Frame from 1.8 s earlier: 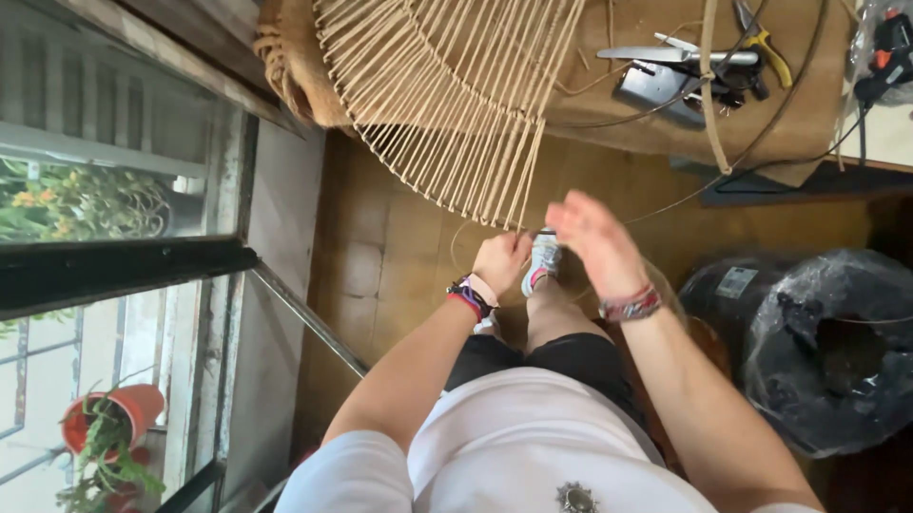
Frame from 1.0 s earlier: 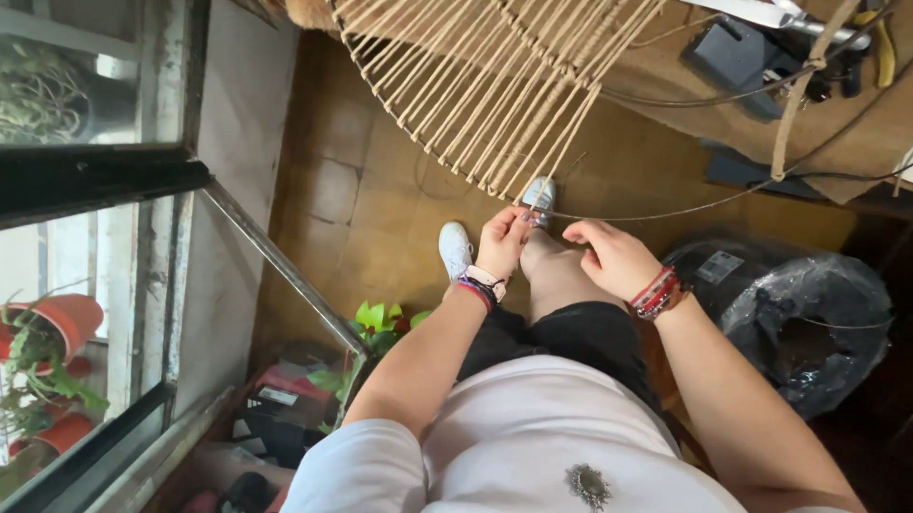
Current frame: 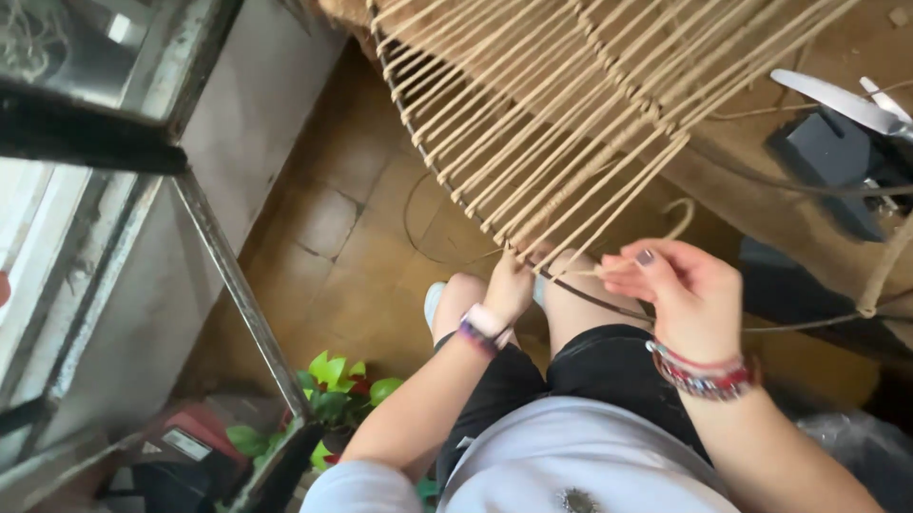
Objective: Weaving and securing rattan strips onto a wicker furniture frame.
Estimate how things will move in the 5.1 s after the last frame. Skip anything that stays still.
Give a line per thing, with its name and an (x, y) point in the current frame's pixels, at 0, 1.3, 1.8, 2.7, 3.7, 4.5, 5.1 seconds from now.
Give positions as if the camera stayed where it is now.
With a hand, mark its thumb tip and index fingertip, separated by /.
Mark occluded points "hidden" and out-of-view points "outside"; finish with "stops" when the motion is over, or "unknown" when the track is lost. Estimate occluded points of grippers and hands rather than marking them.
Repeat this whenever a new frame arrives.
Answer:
long tan rattan cord: (621, 266) (618, 322) (562, 373) (612, 340) (593, 205) (736, 134) (594, 279)
left hand: (551, 262)/(563, 280) (536, 324)/(515, 320) (543, 333)/(518, 342) (534, 322)/(513, 325) (585, 231)/(590, 230) (746, 96)/(719, 106) (582, 294)/(578, 272)
right hand: (630, 258)/(611, 257) (599, 371)/(581, 326) (591, 381)/(558, 367) (598, 373)/(566, 341) (615, 169)/(612, 185) (729, 205)/(721, 163) (629, 323)/(621, 329)

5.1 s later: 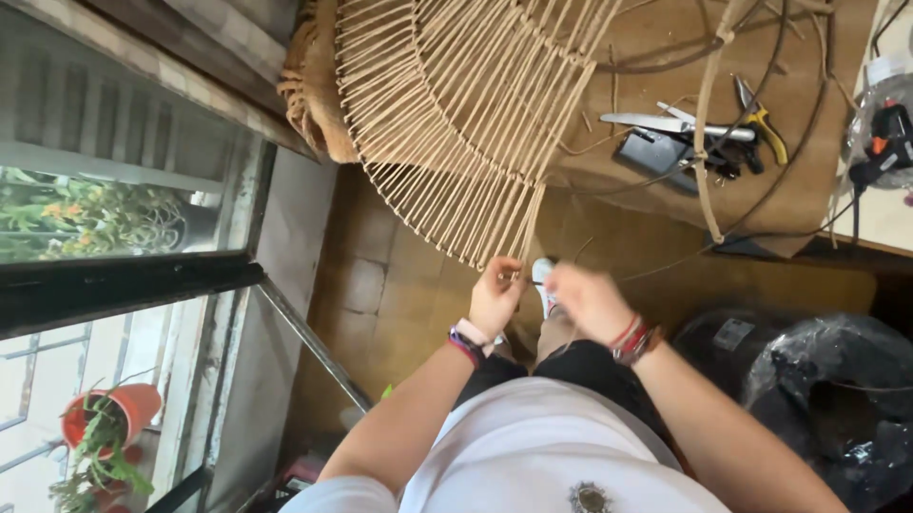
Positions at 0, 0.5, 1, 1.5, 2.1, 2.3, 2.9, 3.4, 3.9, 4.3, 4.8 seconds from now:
long tan rattan cord: (532, 271) (542, 290) (549, 236) (549, 211) (577, 222) (551, 185) (573, 144) (633, 57) (633, 175) (582, 169) (567, 169)
left hand: (527, 281)/(523, 270) (525, 280)/(532, 281) (530, 275)/(538, 279) (510, 278)/(521, 247) (508, 272)/(520, 232) (530, 261)/(530, 225) (572, 162)/(572, 160) (592, 31)/(591, 43) (561, 212)/(553, 232) (561, 201)/(574, 206) (542, 211)/(557, 221)
right hand: (559, 289)/(556, 294) (557, 316)/(550, 319) (561, 333)/(559, 337) (579, 308)/(565, 295) (596, 196)/(606, 192) (567, 171)/(566, 168) (591, 52)/(586, 50) (621, 65)/(610, 60) (651, 71)/(624, 99) (563, 282)/(568, 291) (568, 286)/(563, 287)

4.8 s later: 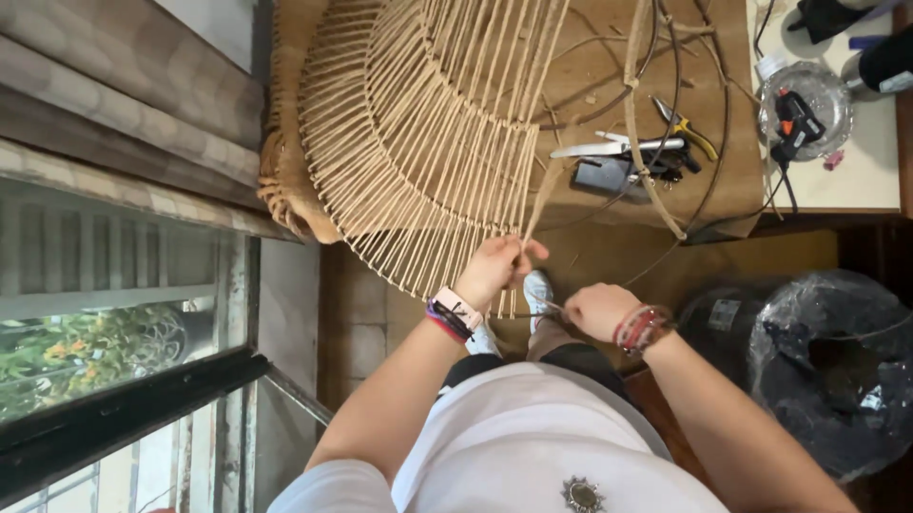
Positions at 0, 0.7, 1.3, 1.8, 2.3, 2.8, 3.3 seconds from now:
long tan rattan cord: (539, 207) (548, 188) (544, 140) (582, 49) (607, 17) outside (623, 85)
left hand: (528, 248)/(543, 253) (517, 252)/(504, 201) (562, 175)/(551, 175) (570, 8)/outside outside outside (544, 195)/(527, 211)
right hand: (567, 308)/(563, 310) (581, 248)/(552, 231) (540, 114)/(539, 115) (570, 43)/(570, 47) (587, 13)/(579, 26) outside outside/(598, 22)

